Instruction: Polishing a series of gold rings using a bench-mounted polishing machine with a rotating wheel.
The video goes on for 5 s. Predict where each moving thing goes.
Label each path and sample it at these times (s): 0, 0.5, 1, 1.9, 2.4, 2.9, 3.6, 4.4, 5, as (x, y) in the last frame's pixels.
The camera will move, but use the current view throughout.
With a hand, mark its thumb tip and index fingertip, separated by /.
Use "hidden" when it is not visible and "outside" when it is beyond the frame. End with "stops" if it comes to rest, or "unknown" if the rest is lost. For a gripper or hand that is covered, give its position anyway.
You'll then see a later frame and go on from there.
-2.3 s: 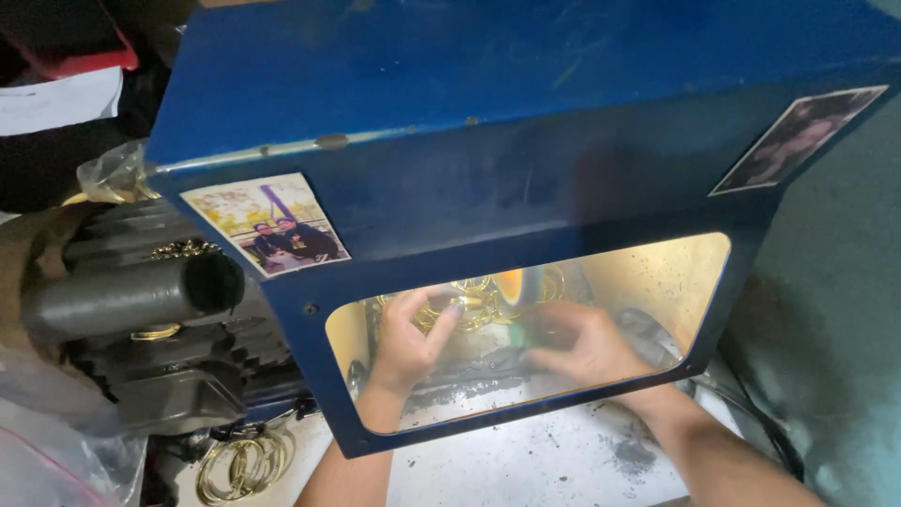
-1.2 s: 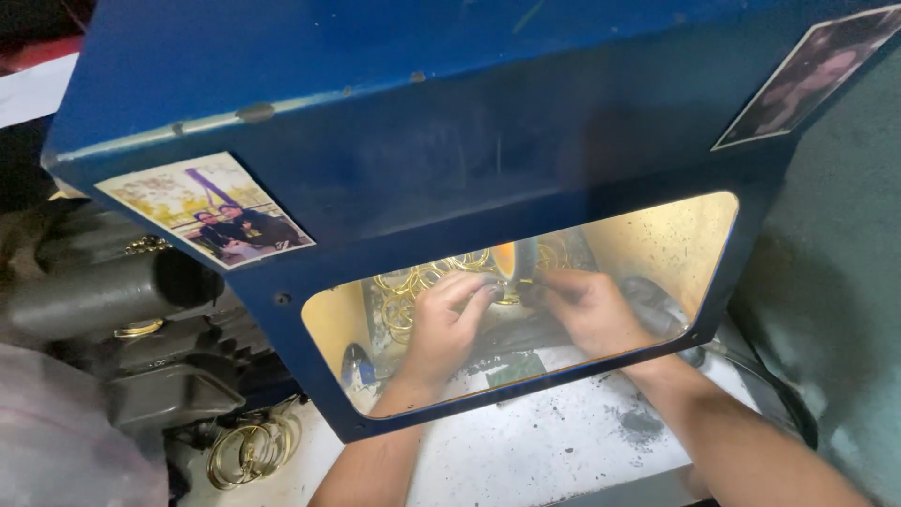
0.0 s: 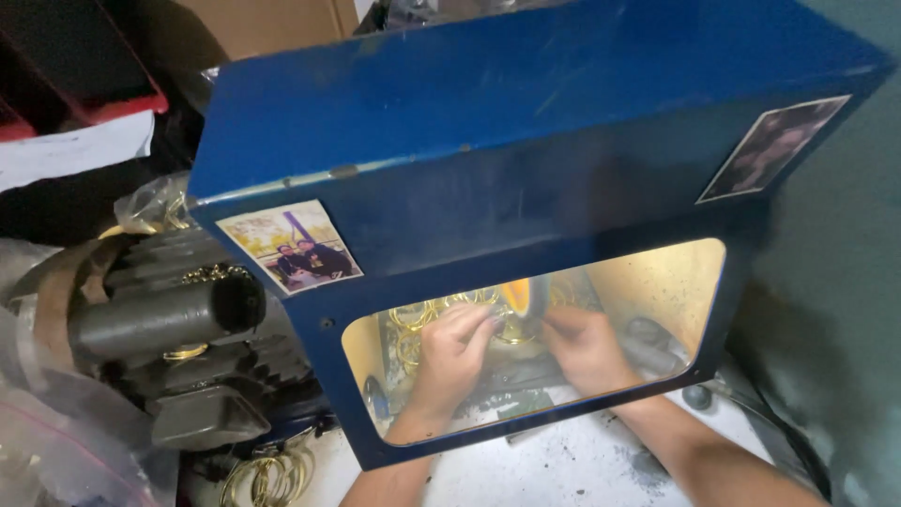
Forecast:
left hand: (497, 318)/(504, 311) (504, 320)/(505, 316) (514, 328)/(520, 330) (514, 325)/(514, 339) (515, 332)/(518, 343) (515, 329)/(518, 339) (515, 335)/(517, 345) (508, 339)/(506, 331) (502, 348)/(503, 336)
right hand: (529, 325)/(520, 317) (533, 320)/(523, 318) (522, 362)/(515, 346) (520, 349)/(514, 340) (522, 345)/(520, 337) (525, 343)/(519, 332) (522, 338)/(519, 340) (537, 369)/(533, 374) (528, 371)/(532, 325)

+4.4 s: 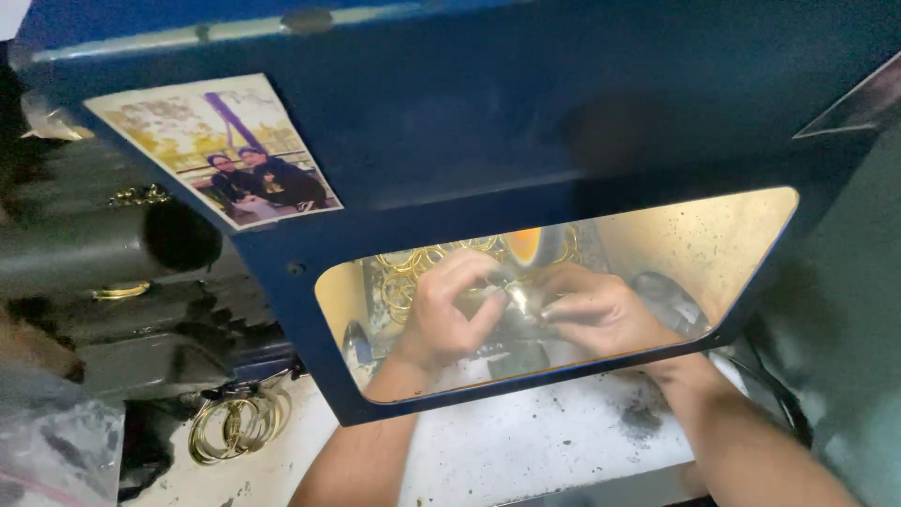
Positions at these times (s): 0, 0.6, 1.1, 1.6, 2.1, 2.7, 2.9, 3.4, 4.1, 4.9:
gold bangle ring: (518, 294) (509, 287) (482, 268) (489, 272) (520, 282) (525, 277) (523, 277) (526, 274) (519, 293) (531, 285)
green polishing compound block: (517, 362) (517, 362) (522, 282) (527, 329) (529, 358) stops
left hand: (511, 290)/(509, 281) (502, 300)/(505, 286) (489, 281)/(484, 261) (500, 285)/(493, 268) (520, 293)/(525, 272) (510, 267)/(514, 268) (510, 265)/(514, 265) (515, 270)/(515, 269) (503, 292)/(506, 276) (519, 278)/(523, 290)
right hand: (540, 325)/(535, 330) (527, 324)/(535, 275) (519, 305)/(520, 270) (525, 351)/(519, 303) (532, 289)/(529, 272) (535, 275)/(531, 254) (535, 277)/(530, 259) (543, 284)/(534, 266) (536, 309)/(532, 290) (532, 309)/(525, 294)

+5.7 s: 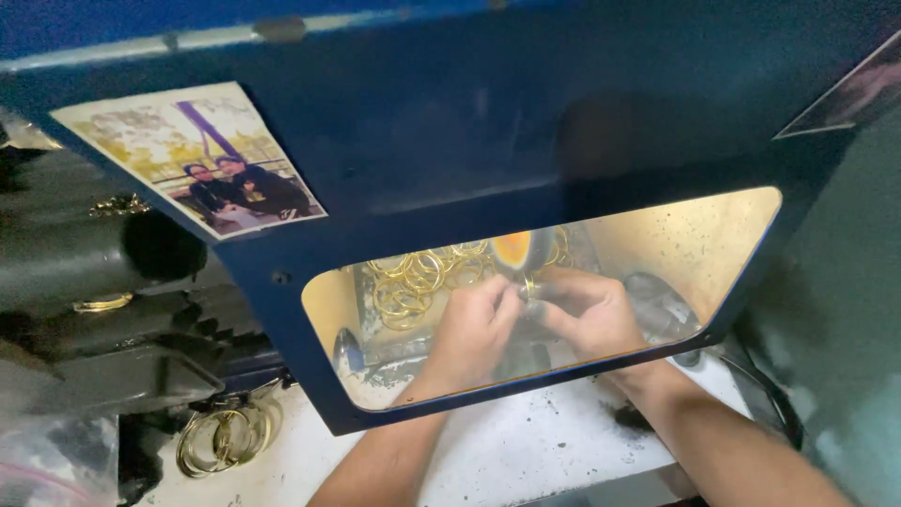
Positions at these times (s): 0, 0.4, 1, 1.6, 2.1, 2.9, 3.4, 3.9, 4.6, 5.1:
gold bangle ring: (529, 289) (527, 287) (526, 287) (513, 306) (515, 299) (515, 279) (512, 291) (486, 295) (475, 278) (475, 278)
green polishing compound block: (524, 359) (524, 359) (524, 359) (524, 359) (524, 359) (524, 359) (524, 359) (524, 359) (511, 290) (521, 354)
left hand: (516, 291)/(517, 311) (510, 295)/(515, 311) (514, 306)/(525, 319) (507, 312)/(506, 294) (498, 314)/(503, 293) (496, 275)/(499, 270) (488, 293)/(496, 284) (488, 297)/(487, 286) (474, 285)/(465, 270) (477, 282)/(475, 273)
right hand: (523, 305)/(521, 297) (516, 306)/(519, 300) (517, 296)/(520, 298) (536, 328)/(521, 328) (545, 307)/(530, 303) (538, 281)/(526, 263) (523, 296)/(516, 289) (509, 338)/(512, 294) (505, 292)/(510, 271) (492, 376)/(470, 325)

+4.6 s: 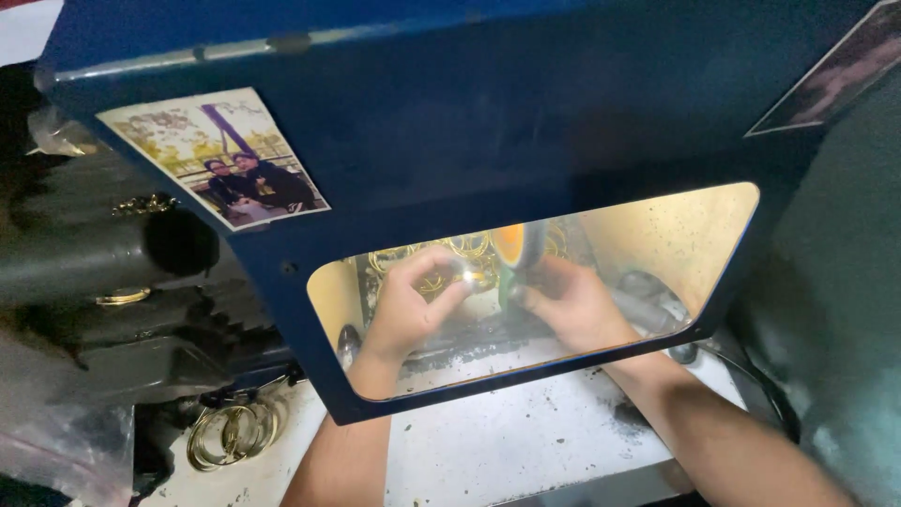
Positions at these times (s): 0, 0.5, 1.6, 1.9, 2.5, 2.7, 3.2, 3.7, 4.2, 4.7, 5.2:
gold bangle ring: (474, 277) (474, 276) (508, 277) (512, 276) (517, 276) (517, 275) (516, 289) (517, 279) (514, 283) (514, 277) (510, 291)
green polishing compound block: (510, 289) (520, 350) stops
left hand: (474, 283)/(465, 270) (477, 281)/(475, 272) (490, 275)/(499, 263) (484, 276)/(496, 263) (499, 270)/(502, 268) (492, 267)/(496, 266) (496, 294)/(511, 286) (494, 270)/(507, 271) (495, 283)/(499, 274) (486, 268)/(498, 263) (497, 301)/(505, 281)
right hand: (504, 290)/(510, 271) (491, 372)/(470, 322) (528, 280)/(514, 263) (529, 281)/(523, 269) (537, 286)/(524, 274) (532, 282)/(519, 268) (534, 293)/(520, 282) (528, 276)/(520, 263) (530, 291)/(523, 280) (532, 279)/(523, 276) (531, 293)/(516, 289)

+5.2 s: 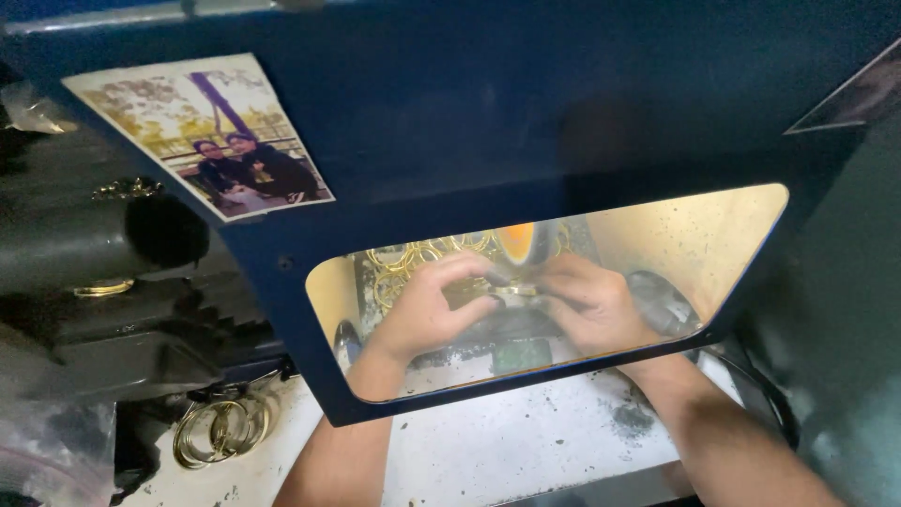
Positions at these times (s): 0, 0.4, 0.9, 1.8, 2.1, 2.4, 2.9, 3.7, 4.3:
left hand: (500, 298)/(509, 277) (497, 276)/(512, 271) (500, 291)/(511, 274) (486, 270)/(501, 271) (500, 287)/(505, 270) (497, 297)/(488, 249) (504, 278)/(480, 240) (502, 288)/(503, 267) (500, 278)/(508, 270)
right hand: (535, 290)/(520, 287) (543, 279)/(530, 263) (533, 292)/(523, 281) (529, 284)/(516, 272) (537, 297)/(531, 284) (540, 296)/(531, 274) (518, 292)/(515, 279) (529, 311)/(525, 291) (545, 277)/(535, 263)

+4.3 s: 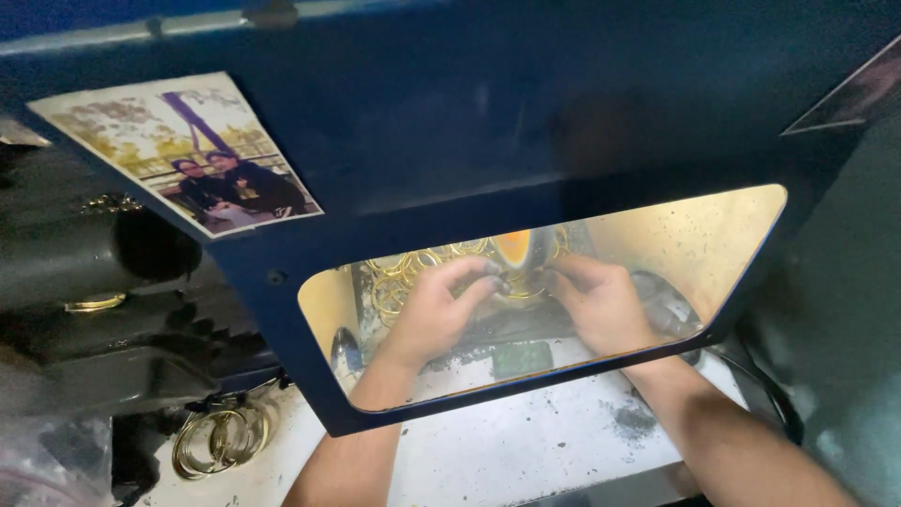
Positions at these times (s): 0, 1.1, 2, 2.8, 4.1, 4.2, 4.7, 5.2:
gold bangle ring: (522, 283) (511, 284) (506, 283) (501, 283) (499, 291) (500, 289) (504, 290) (516, 296)
left hand: (498, 281)/(505, 272) (488, 285)/(497, 260) (484, 275)/(490, 261) (478, 288)/(481, 273) (490, 297)/(500, 304) (493, 299)/(500, 305) (492, 295)/(503, 305) (498, 302)/(506, 291)
right hand: (544, 278)/(532, 265) (528, 287)/(521, 276) (522, 297)/(510, 283) (520, 302)/(520, 298) (511, 305)/(510, 304) (511, 305)/(510, 304) (514, 303)/(514, 302) (540, 293)/(531, 289)

